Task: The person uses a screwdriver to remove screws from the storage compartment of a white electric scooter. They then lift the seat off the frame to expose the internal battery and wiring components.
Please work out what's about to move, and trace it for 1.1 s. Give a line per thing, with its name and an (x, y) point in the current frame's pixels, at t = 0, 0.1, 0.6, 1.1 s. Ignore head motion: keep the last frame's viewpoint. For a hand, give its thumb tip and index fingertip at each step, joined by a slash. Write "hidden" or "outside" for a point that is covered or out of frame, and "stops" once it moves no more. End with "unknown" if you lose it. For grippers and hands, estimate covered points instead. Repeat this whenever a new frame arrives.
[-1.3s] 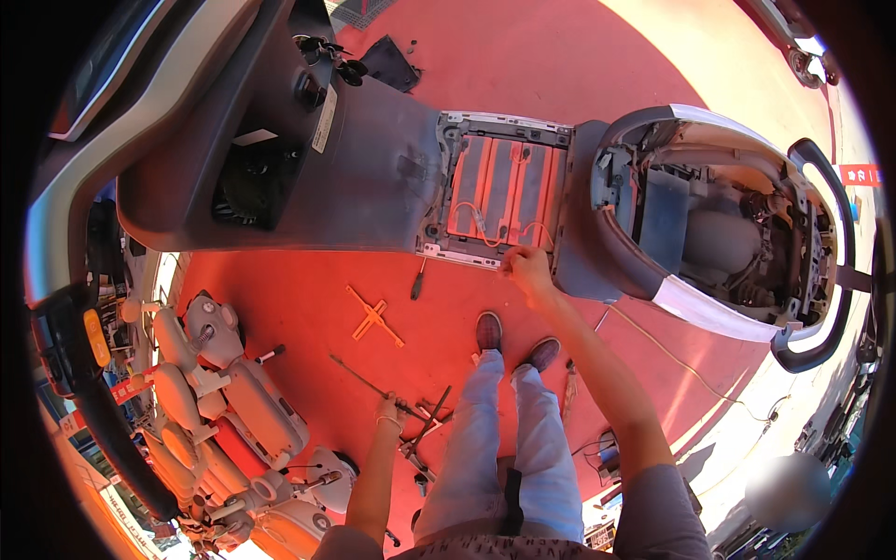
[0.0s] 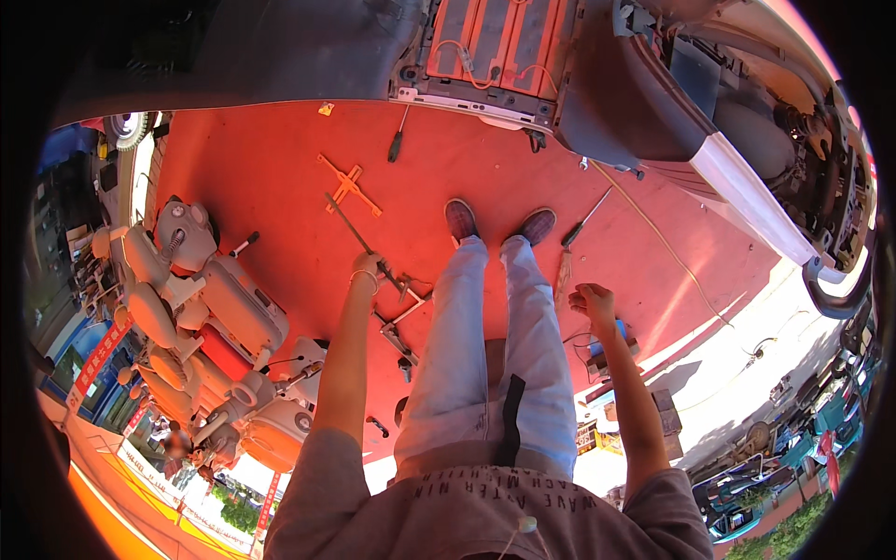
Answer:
metal T-handle socket wrench: (358, 237) (358, 240) (340, 227) (357, 221)
left hand: (375, 254)/(376, 256) (377, 255)/(377, 256) (331, 247)/(330, 246) (388, 347)/(387, 349)
right hand: (582, 285)/(575, 287) (581, 299)/(574, 299) (546, 323)/(541, 323) (556, 344)/(563, 335)

